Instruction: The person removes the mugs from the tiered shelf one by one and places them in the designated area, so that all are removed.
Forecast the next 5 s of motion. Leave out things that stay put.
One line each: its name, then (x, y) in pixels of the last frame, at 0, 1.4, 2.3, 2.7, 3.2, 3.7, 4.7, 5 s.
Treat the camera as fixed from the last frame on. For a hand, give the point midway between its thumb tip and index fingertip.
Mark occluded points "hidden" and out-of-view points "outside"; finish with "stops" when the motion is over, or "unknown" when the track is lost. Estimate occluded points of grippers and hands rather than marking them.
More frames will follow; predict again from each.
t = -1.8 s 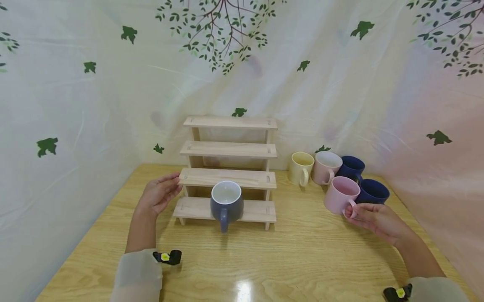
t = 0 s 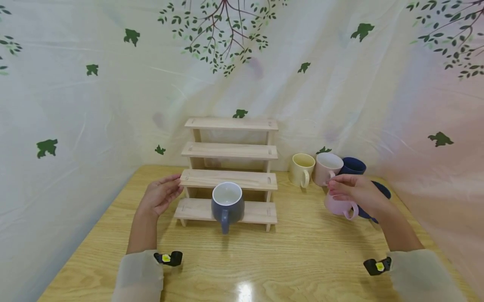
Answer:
right hand: (330, 184) (250, 214) (233, 228) (229, 228) (229, 226) (232, 228) (244, 215) (251, 212)

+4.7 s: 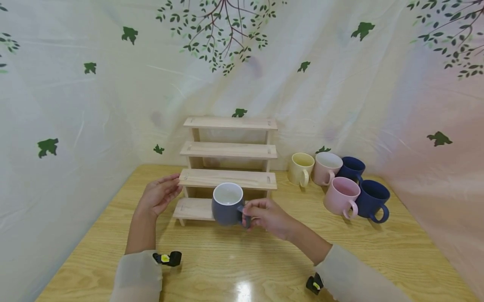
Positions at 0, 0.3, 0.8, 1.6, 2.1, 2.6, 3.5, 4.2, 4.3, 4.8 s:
gray mug with white interior: (228, 204) (231, 205) (240, 204) (264, 194) (290, 185) (312, 184) (319, 192) (316, 197) stops
right hand: (244, 214) (251, 212) (260, 211) (287, 204) (312, 199) (332, 199) (330, 205) (324, 209) stops

